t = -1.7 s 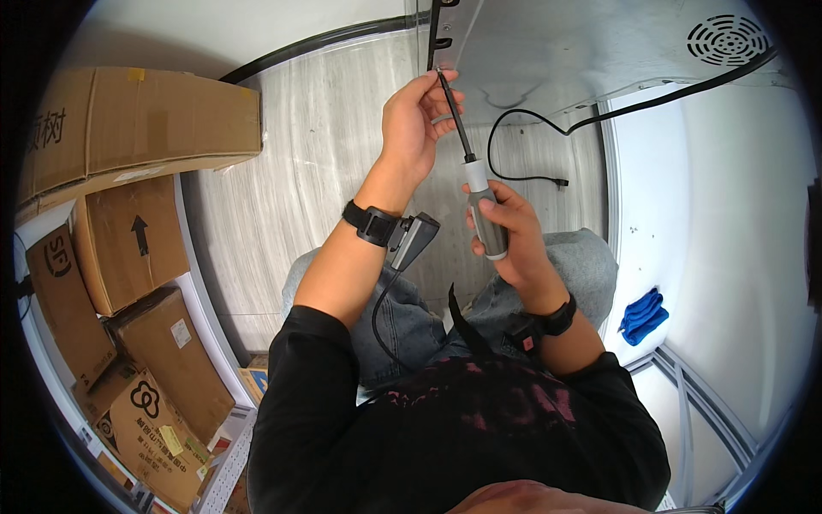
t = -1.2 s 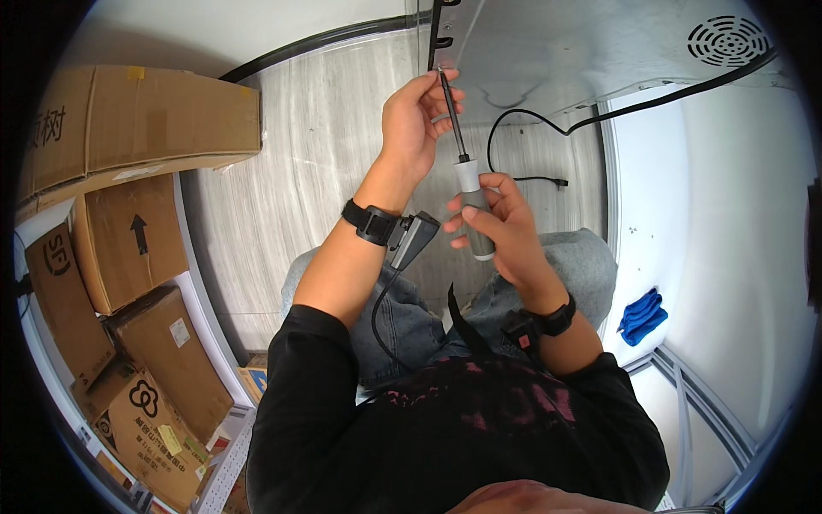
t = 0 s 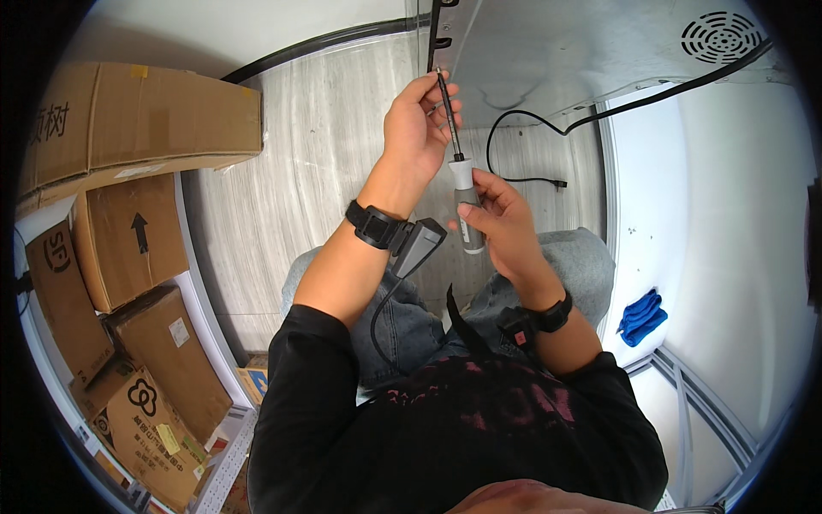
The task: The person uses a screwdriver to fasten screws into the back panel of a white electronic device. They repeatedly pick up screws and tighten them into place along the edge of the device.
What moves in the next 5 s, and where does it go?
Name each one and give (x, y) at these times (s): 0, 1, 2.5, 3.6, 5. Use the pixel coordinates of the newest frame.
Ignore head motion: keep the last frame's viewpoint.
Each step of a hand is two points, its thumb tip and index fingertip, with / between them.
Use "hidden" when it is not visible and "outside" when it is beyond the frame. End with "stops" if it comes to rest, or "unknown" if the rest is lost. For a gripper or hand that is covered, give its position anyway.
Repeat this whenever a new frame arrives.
gray-handled screwdriver: (460, 166) (465, 167) (458, 168) (460, 170) (670, 227)
small metal screw: (438, 69) (439, 72) (442, 71) (441, 72) (646, 150)
left hand: (430, 78)/(445, 77) (433, 78)/(448, 76) (432, 78)/(449, 77) (432, 78)/(451, 78) (647, 143)/(647, 148)
right hand: (463, 207)/(462, 173) (458, 199)/(455, 184) (464, 199)/(448, 174) (458, 200)/(461, 180) (673, 251)/(671, 228)

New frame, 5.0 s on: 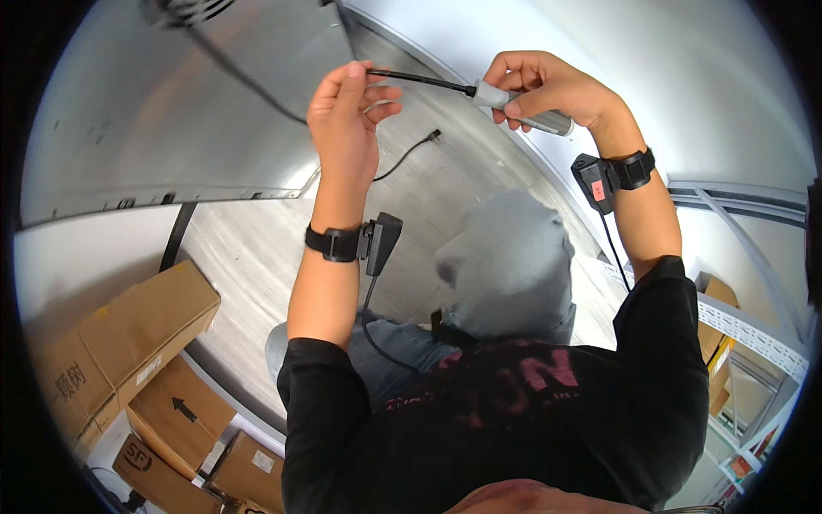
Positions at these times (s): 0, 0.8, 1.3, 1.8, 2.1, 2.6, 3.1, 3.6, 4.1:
gray-handled screwdriver: (480, 93) (569, 153) (547, 116) (314, 193) (279, 237) (306, 263) (299, 270) (537, 105) (557, 138)
left hand: (351, 68)/(369, 65) (514, 122)/(514, 118) (489, 132)/(486, 126) (293, 245)/(293, 242) (258, 270)/(255, 267) (247, 254)/(244, 250) (260, 242)/(261, 239) (440, 156)/(438, 157) (526, 133)/(525, 130)
right hand: (509, 110)/(489, 91) (569, 167)/(571, 157) (552, 139)/(550, 119) (350, 186)/(317, 182) (302, 243)/(284, 229) (321, 284)/(311, 263) (317, 290)/(305, 269) (559, 130)/(542, 110) (556, 154)/(557, 143)

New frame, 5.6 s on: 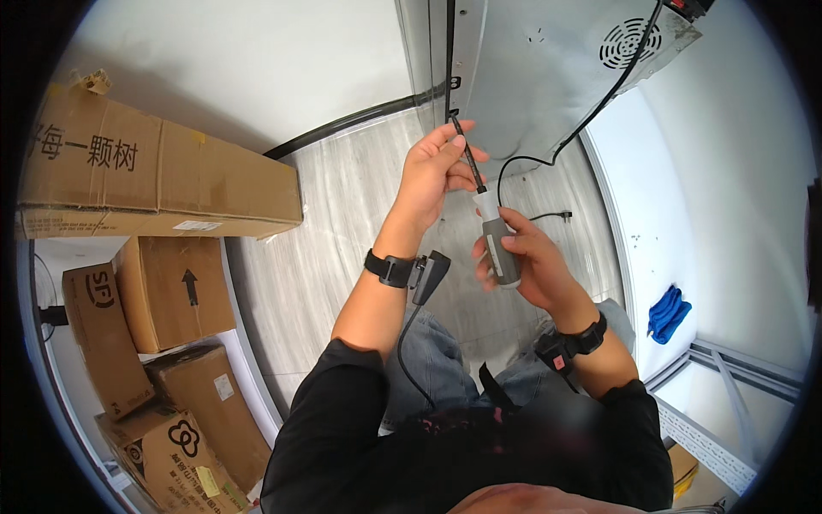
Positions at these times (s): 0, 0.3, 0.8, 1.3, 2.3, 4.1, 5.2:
gray-handled screwdriver: (485, 202) (481, 187) (483, 186) (488, 184) (491, 182) (477, 189) (481, 186)
left hand: (459, 136)/(472, 127) (451, 123)/(453, 112) (456, 121)/(456, 110) (455, 118)/(451, 109) (456, 117)/(449, 109) (461, 117)/(464, 108) (464, 120)/(461, 109)
right hand: (504, 236)/(481, 212) (512, 216)/(478, 196) (512, 219)/(479, 197) (519, 213)/(483, 196) (527, 209)/(483, 195) (494, 234)/(467, 215) (500, 234)/(473, 211)

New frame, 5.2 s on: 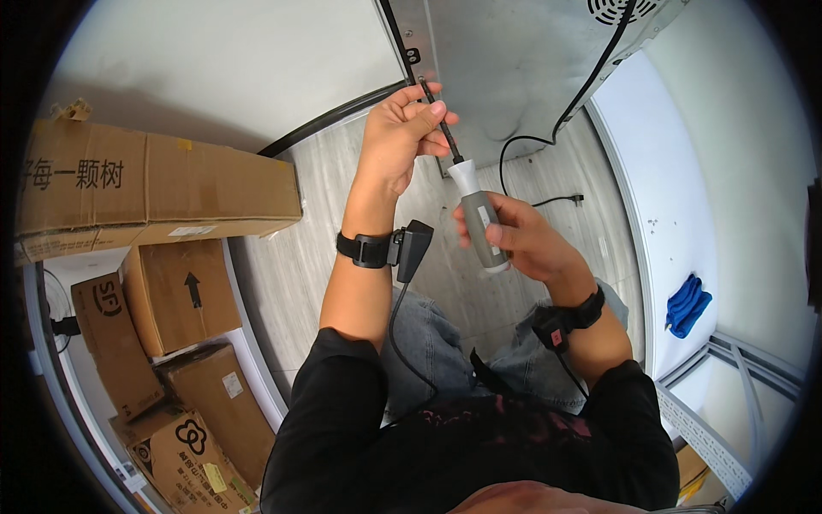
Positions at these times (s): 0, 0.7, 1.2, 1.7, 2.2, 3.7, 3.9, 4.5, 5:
gray-handled screwdriver: (464, 176) (459, 177) (462, 178) (460, 177) (464, 177) (465, 175) (465, 175) (604, 183) (642, 270)
small metal screw: (421, 80) (421, 80) (421, 80) (421, 80) (421, 80) (419, 79) (415, 79) (540, 111) (645, 222)
left hand: (439, 102)/(439, 90) (437, 99)/(439, 88) (435, 98)/(440, 88) (436, 96)/(439, 86) (431, 98)/(438, 85) (404, 88)/(434, 84) (406, 87)/(432, 86) (515, 108)/(528, 105) (634, 214)/(635, 217)
right hand: (485, 231)/(458, 204) (490, 229)/(459, 209) (486, 231)/(459, 209) (492, 231)/(458, 206) (486, 230)/(468, 207) (494, 213)/(475, 201) (493, 216)/(476, 201) (644, 210)/(620, 195) (655, 289)/(645, 279)

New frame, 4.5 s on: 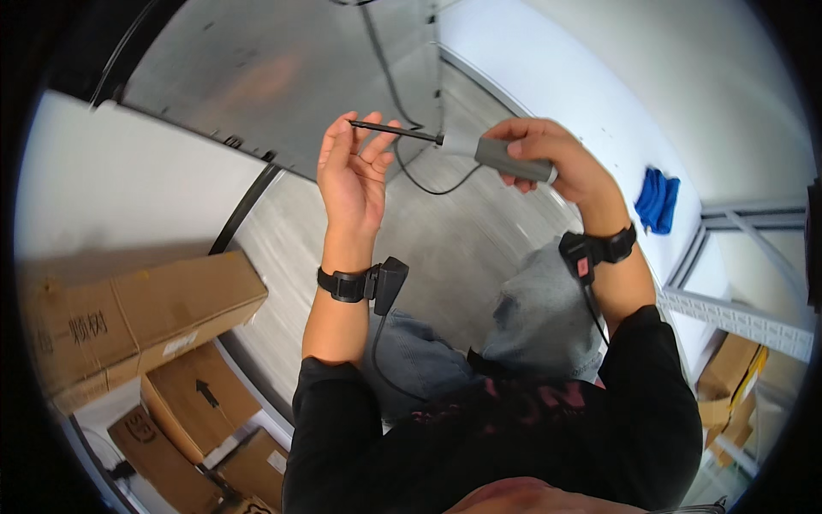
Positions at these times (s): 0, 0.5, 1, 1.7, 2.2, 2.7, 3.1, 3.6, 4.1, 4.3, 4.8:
gray-handled screwdriver: (456, 144) (583, 195) (603, 212) (607, 218) (607, 146) (432, 133) (306, 194) (304, 195) (294, 200) (295, 201) (287, 208)
small metal screw: (348, 122) (550, 150) hidden hidden hidden hidden hidden hidden hidden hidden hidden
left hand: (342, 127)/(354, 117) (544, 147)/(547, 149) (563, 145)/(563, 144) (568, 157)/(567, 150) (520, 117)/(519, 110) (311, 111)/(351, 109) (235, 138)/(263, 121) (233, 139)/(258, 121) (231, 140)/(253, 122) (230, 139)/(249, 128) (236, 139)/(250, 131)
right hand: (509, 145)/(485, 143) (606, 206)/(592, 201) (617, 227)/(609, 222) (618, 235)/(613, 229) (624, 168)/(613, 158) (488, 168)/(463, 143) (346, 221)/(327, 209) (344, 214)/(321, 217) (319, 232)/(308, 221) (308, 251)/(314, 202) (314, 249)/(297, 231)

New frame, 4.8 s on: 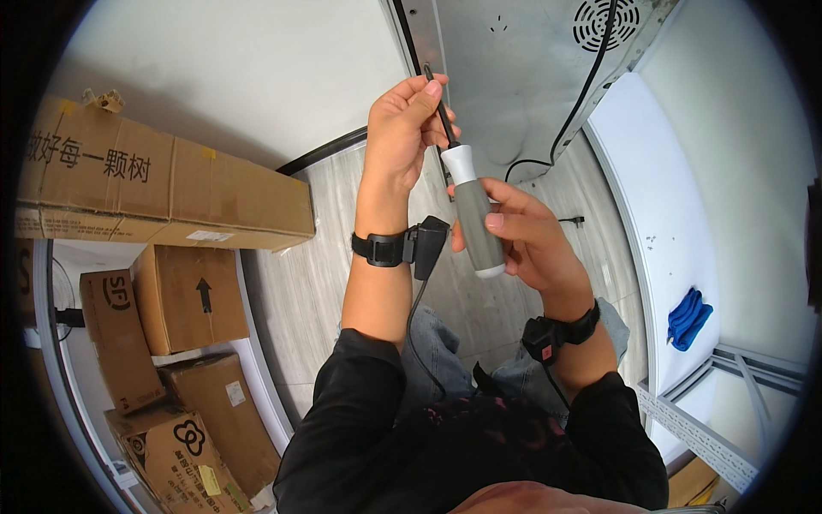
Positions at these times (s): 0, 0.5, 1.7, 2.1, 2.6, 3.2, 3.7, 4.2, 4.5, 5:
gray-handled screwdriver: (460, 168) (467, 166) (472, 168) (481, 166) (471, 168) (472, 172) (482, 184) (622, 214) (659, 273) (647, 308)
small metal screw: (426, 67) (426, 67) (426, 67) (426, 67) (426, 67) (426, 67) (434, 87) (571, 133) (648, 215) hidden
left hand: (435, 81)/(446, 82) (446, 85)/(456, 84) (445, 88)/(455, 82) (448, 87)/(457, 79) (440, 86)/(452, 76) (427, 82)/(452, 74) (422, 77)/(450, 79) (562, 125)/(575, 126) (644, 209)/(647, 213) (646, 258)/(645, 257)
right hand: (487, 216)/(456, 193) (498, 216)/(460, 203) (486, 217)/(471, 193) (482, 220)/(494, 172) (479, 216)/(473, 182) (497, 216)/(480, 182) (513, 227)/(495, 192) (647, 250)/(637, 220) (670, 303)/(665, 281) (648, 328)/(648, 315)

